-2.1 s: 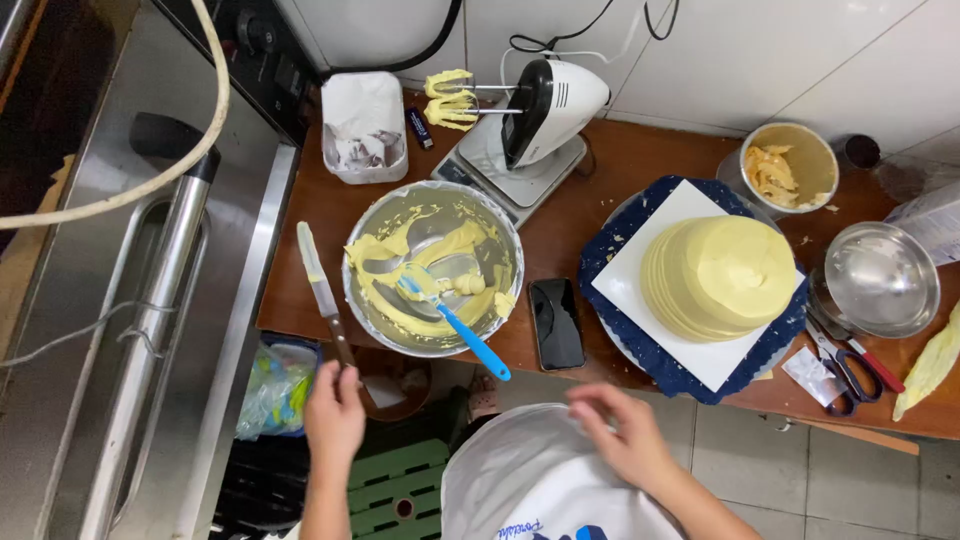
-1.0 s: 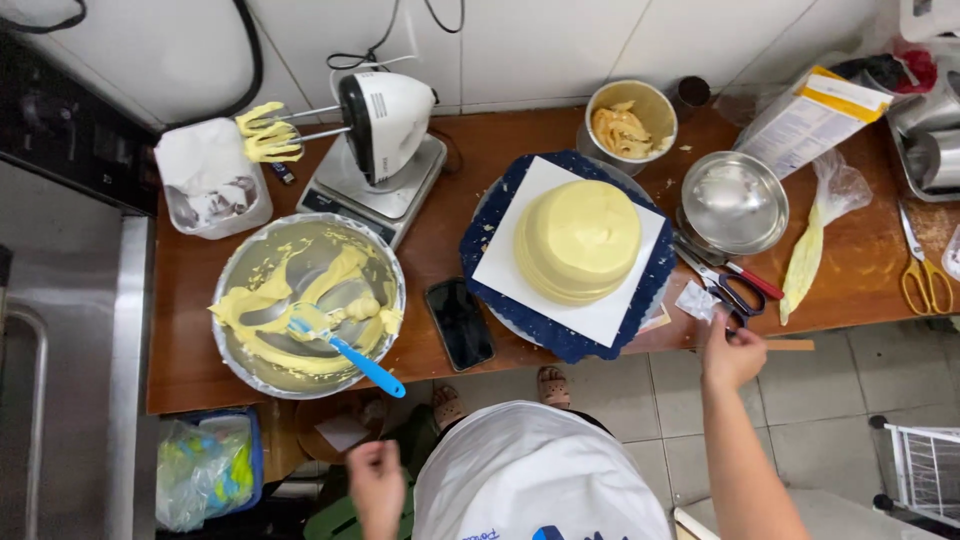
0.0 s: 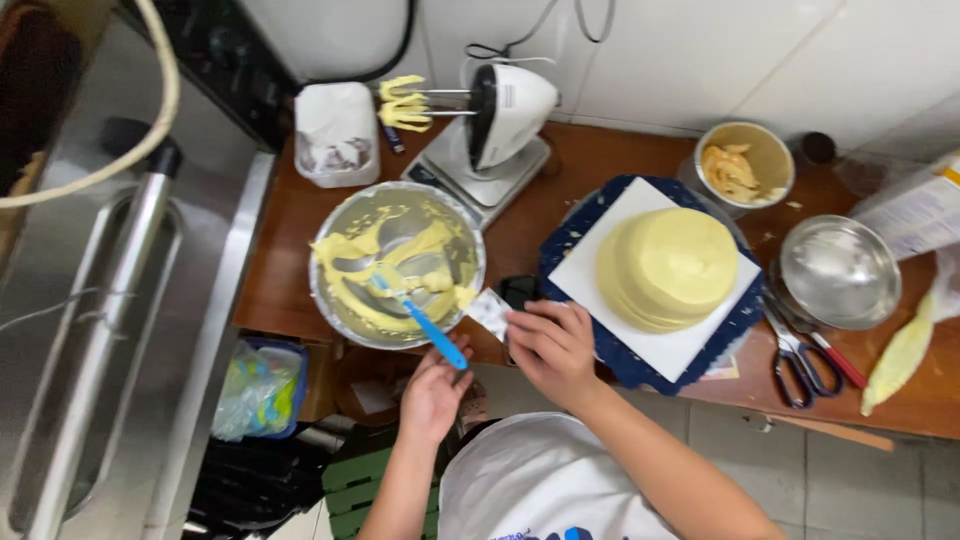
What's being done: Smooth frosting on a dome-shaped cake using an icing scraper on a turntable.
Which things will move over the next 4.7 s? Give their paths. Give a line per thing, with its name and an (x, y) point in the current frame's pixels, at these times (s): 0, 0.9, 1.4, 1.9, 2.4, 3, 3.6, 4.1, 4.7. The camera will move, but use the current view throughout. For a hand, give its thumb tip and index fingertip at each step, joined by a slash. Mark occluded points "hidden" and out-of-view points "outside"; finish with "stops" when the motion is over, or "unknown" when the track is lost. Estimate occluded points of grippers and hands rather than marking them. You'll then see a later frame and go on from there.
small clear plastic icing scraper: (489, 312) (425, 292) (442, 315) (485, 293) (607, 383) (729, 421) (715, 413) (850, 432) (801, 413)
yellow frosted dome cake on white board: (667, 268) (667, 268) (667, 268) (667, 268) (667, 268) (667, 268) (680, 277) (692, 281) (716, 280)
cake turntable with dark blue mat: (651, 283) (651, 283) (651, 283) (651, 283) (651, 283) (651, 283) (656, 290) (665, 291) (685, 290)
left hand: (445, 368)/(450, 337) (446, 371)/(456, 336) (441, 369)/(453, 337) (441, 371)/(453, 338) (527, 402)/(544, 387) (623, 406)/(607, 423) (626, 436)/(637, 430) (642, 433)/(654, 436) (659, 438)/(680, 438)
right hand: (510, 329)/(514, 333) (468, 310)/(478, 313) (502, 324)/(507, 336) (507, 296)/(520, 308) (618, 410)/(617, 401) (682, 454)/(680, 447) (664, 434)/(673, 448) (716, 462)/(723, 464) (685, 450)/(686, 449)

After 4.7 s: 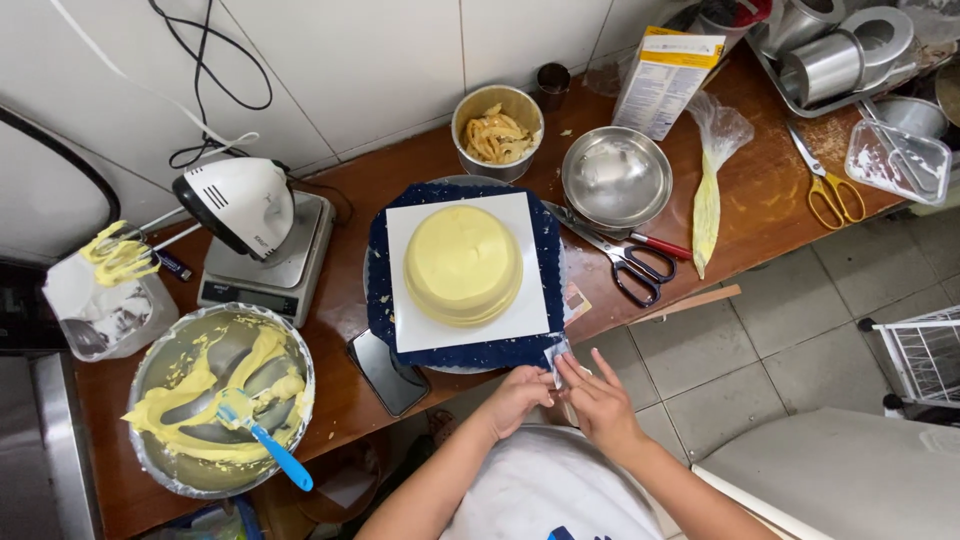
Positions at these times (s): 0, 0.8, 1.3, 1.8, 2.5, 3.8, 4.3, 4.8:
small clear plastic icing scraper: (558, 357) (556, 353) (559, 353) (553, 358) (593, 292) (518, 232) (522, 220) (504, 227)
left hand: (545, 398)/(565, 385) (562, 387)/(553, 382) (560, 365)/(561, 374) (550, 375)/(557, 388) (436, 383)/(419, 362) (445, 384)/(444, 366) (429, 373)/(423, 346) (442, 385)/(440, 359)
right hand: (565, 398)/(565, 396) (581, 350)/(582, 365) (568, 367)/(572, 384) (558, 389)/(566, 400) (627, 325)/(634, 316) (553, 237)/(538, 242) (553, 228)/(540, 238) (534, 232)/(515, 243)

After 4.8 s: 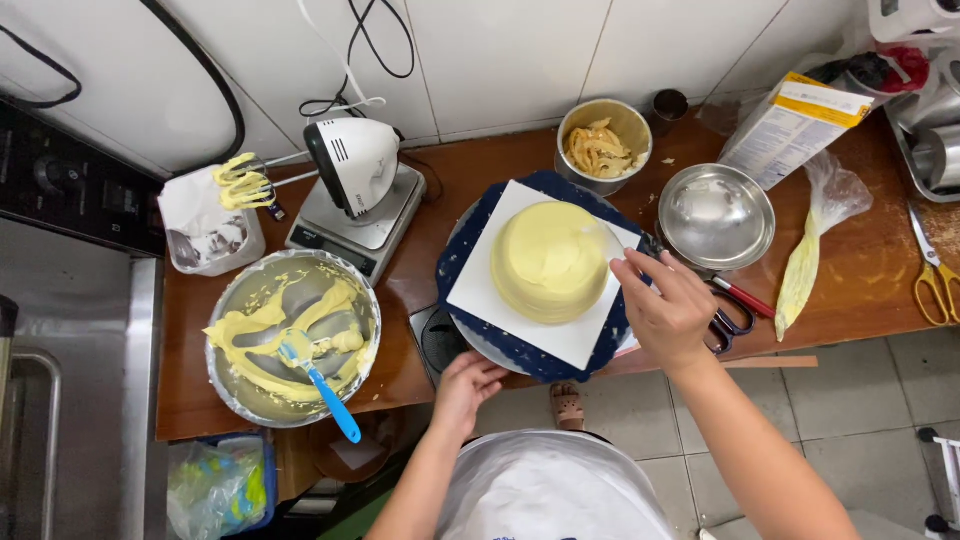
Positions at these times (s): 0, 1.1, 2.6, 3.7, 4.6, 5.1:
small clear plastic icing scraper: (603, 245) (593, 261) (597, 266) (613, 272) (617, 289) (614, 290)
left hand: (486, 380)/(488, 354) (485, 392)/(488, 356) (502, 409)/(526, 389) (498, 406)/(502, 378) (496, 409)/(514, 395) (486, 395)/(489, 367)
right hand: (632, 256)/(611, 263) (620, 278)/(598, 280) (623, 284)/(601, 284) (636, 299)/(618, 292) (628, 320)/(619, 312) (622, 320)/(615, 313)

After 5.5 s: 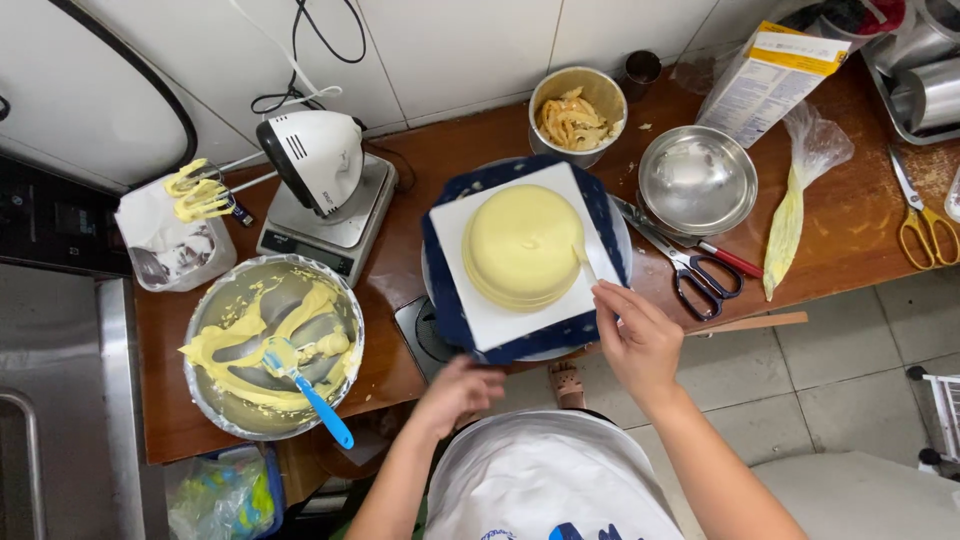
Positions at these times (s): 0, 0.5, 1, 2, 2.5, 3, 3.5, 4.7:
small clear plastic icing scraper: (586, 267) (591, 271) (594, 275) (588, 275) (593, 281) (593, 313) (491, 348) (358, 364)
yellow frosted dome cake on white board: (522, 247) (529, 253) (531, 248) (525, 249) (529, 254) (535, 252) (531, 229) (531, 229)
blue silicone spatula: (309, 391) (309, 391) (309, 391) (309, 391) (309, 391) (309, 391) (309, 391) (286, 396)
left hand: (480, 389)/(476, 356) (452, 361)/(438, 330) (486, 391)/(493, 365) (454, 363)/(446, 335) (467, 373)/(459, 340) (463, 368)/(457, 333) (446, 373)/(425, 336) (370, 431)/(363, 406)
right hand: (598, 298)/(590, 292) (606, 302)/(598, 296) (604, 305)/(599, 296) (599, 307)/(594, 299) (606, 310)/(601, 302) (610, 331)/(606, 326) (508, 360)/(514, 358) (376, 373)/(386, 377)

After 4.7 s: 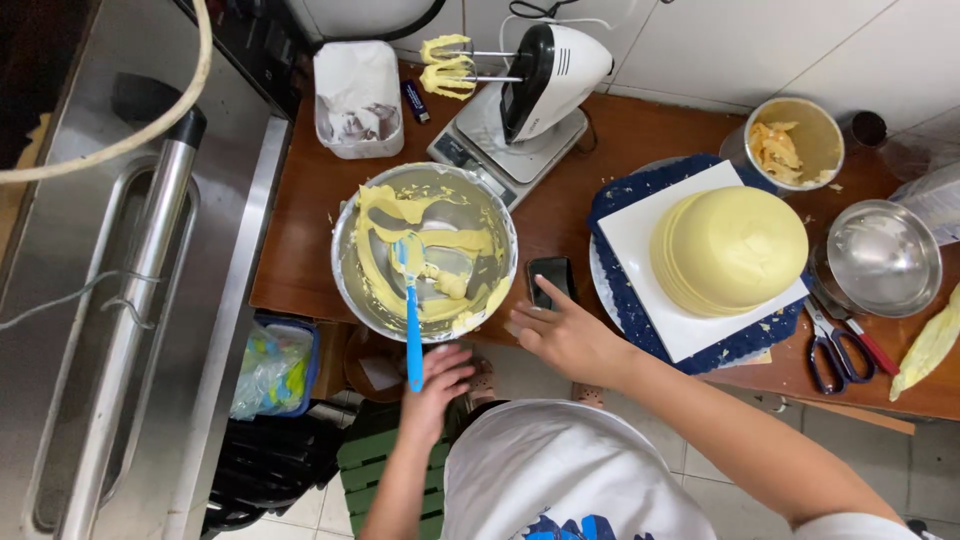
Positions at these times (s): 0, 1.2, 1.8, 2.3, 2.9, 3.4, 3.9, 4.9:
small clear plastic icing scraper: (510, 312) (782, 378) (808, 336) (813, 323) (786, 310) (779, 311) (773, 314) (774, 322)
yellow frosted dome cake on white board: (729, 251) (729, 251) (732, 274) (743, 266) (736, 263) (747, 262) (745, 264) (758, 268)
cake turntable with dark blue mat: (699, 264) (699, 264) (703, 286) (709, 277) (705, 277) (714, 277) (715, 276) (723, 277)
left hand: (456, 375)/(455, 349) (527, 403)/(527, 389) (583, 317)/(577, 298) (599, 338)/(591, 330) (598, 354)/(592, 348) (599, 386)/(606, 355) (593, 370)/(590, 333) (597, 375)/(601, 342)
right hand: (524, 329)/(532, 337) (800, 412)/(818, 403) (822, 361)/(837, 360) (815, 343)/(817, 342) (790, 336)/(791, 331) (780, 337)/(784, 331) (774, 343)/(780, 337) (769, 349)/(783, 341)

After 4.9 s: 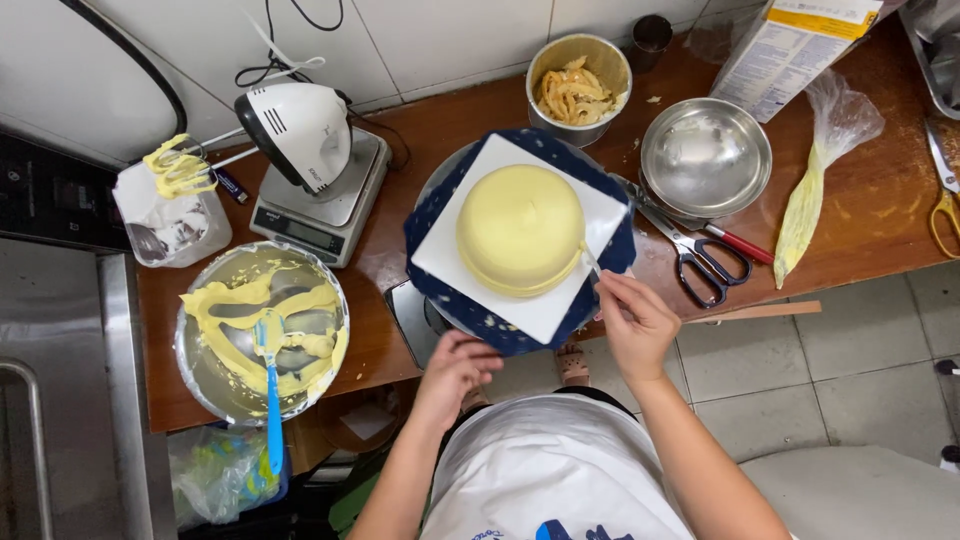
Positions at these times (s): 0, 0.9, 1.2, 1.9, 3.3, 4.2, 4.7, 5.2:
small clear plastic icing scraper: (591, 260) (589, 263) (585, 264) (590, 269) (596, 268) (591, 276) stops
left hand: (476, 372)/(475, 337) (483, 381)/(498, 358) (466, 363)/(461, 324) (457, 361)/(450, 322) (479, 380)/(487, 347) (469, 372)/(471, 339) (456, 359)/(449, 321) (460, 356)/(451, 316)
right hand: (600, 286)/(601, 276) (602, 286)/(603, 280) (597, 288)/(598, 282) (602, 293)/(601, 286) (605, 293)/(607, 283) (596, 301)/(602, 290) (600, 307)/(607, 295) (596, 308)/(604, 297)

